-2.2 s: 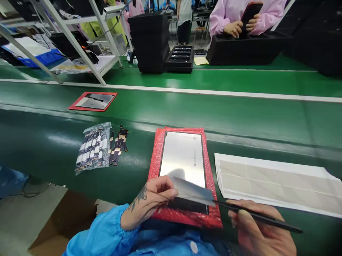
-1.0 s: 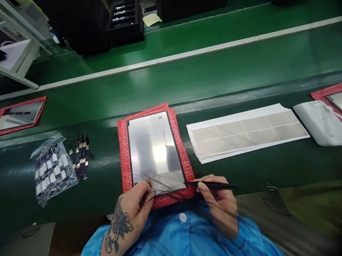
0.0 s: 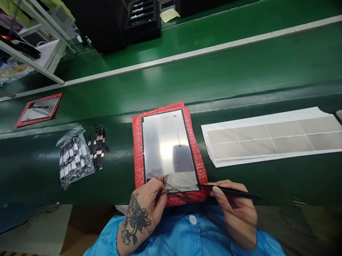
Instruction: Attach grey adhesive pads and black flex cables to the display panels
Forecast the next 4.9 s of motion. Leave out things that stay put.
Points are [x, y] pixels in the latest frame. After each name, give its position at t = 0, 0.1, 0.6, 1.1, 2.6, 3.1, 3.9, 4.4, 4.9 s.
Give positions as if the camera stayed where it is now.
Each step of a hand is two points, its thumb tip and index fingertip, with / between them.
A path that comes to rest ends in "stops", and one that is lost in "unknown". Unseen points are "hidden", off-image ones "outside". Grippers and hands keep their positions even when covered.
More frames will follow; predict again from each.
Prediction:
black tweezers: [230, 191] [230, 191] [230, 192] [232, 191] hidden hidden [155, 198] [173, 160] [167, 164]
grey adhesive pad: [181, 182] [181, 182] [180, 182] [182, 182] [170, 186] stops
black flex cable: hidden hidden hidden hidden hidden [101, 155] [124, 182] [160, 146] [157, 149]
left hand: [163, 188]/[163, 199] [163, 189]/[163, 200] [162, 185]/[158, 201] [187, 211]/[183, 180] [102, 152]/[102, 152] [101, 147]/[98, 146] [160, 167]/[172, 177] [156, 191]/[161, 179] [156, 194]/[161, 188]

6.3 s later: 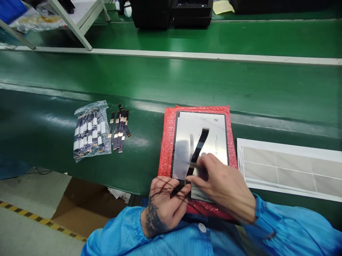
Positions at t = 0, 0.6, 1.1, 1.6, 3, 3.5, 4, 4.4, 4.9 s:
black tweezers: [199, 166] [236, 173] [277, 178] [321, 195] [302, 198] [319, 219] outside [269, 223] [260, 220]
display panel on red bubble wrap: [199, 153] [198, 159] [172, 100] [162, 81] [137, 79] stops
grey adhesive pad: [200, 194] [200, 194] [151, 103] [155, 76] [119, 78] stops
grey adhesive pad: hidden hidden hidden hidden [284, 178] [262, 188] [228, 203] [207, 195] [206, 195]
black flex cable: [197, 154] [191, 158] [169, 93] [163, 76] [137, 75] stops
white sheet of grey pads: [294, 171] [294, 171] [294, 171] [294, 171] [294, 171] [341, 181] stops
left hand: [182, 197]/[190, 187] [169, 168]/[164, 176] [166, 80]/[162, 76] [172, 42]/[169, 43] [246, 171]/[271, 155] [270, 153]/[296, 151] [220, 201]/[193, 193] [191, 190]/[181, 198] [190, 190]/[183, 202]
right hand: [191, 171]/[197, 169] [229, 170]/[229, 178] [261, 171]/[253, 170] [309, 186]/[294, 187] [283, 185]/[286, 185] unknown

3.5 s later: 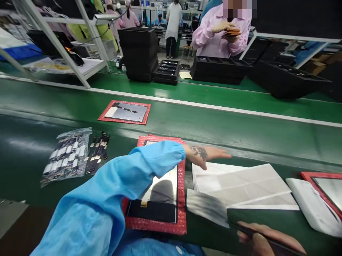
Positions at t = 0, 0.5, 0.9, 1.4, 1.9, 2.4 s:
black tweezers: [222, 211] [216, 224] [204, 225] [200, 226] stops
grey adhesive pad: [196, 195] [165, 204] [162, 207] stops
left hand: [205, 169]/[218, 167] [157, 199]/[147, 204] [149, 203]/[140, 213] [149, 205]/[142, 217] stops

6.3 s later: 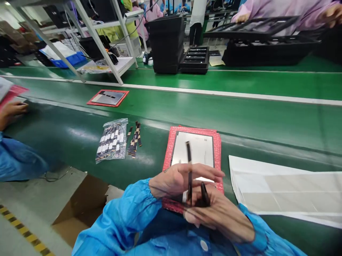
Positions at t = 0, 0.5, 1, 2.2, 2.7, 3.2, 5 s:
black tweezers: [205, 195] [202, 176] [192, 181] hidden hidden hidden outside
black flex cable: [190, 174] [211, 169] [199, 171] hidden hidden hidden [147, 100]
left hand: [199, 174]/[211, 182] [179, 197]/[185, 190] [177, 200]/[181, 198] [177, 199]/[181, 199] [176, 199]/[181, 198] [174, 195]/[181, 191] [226, 127]/[226, 123]
right hand: [181, 209]/[189, 216] [195, 175]/[197, 183] [183, 179]/[184, 188] unknown

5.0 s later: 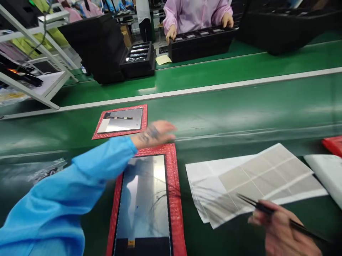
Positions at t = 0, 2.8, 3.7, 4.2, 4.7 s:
black tweezers: [281, 218] outside [199, 255] stops
grey adhesive pad: hidden [162, 250] [154, 245] stops
left hand: [175, 136]/[177, 130] outside [134, 244]/outside [135, 243]/outside [137, 243]/[136, 253]
right hand: [269, 208]/[257, 201] outside [185, 249]/[190, 248] stops

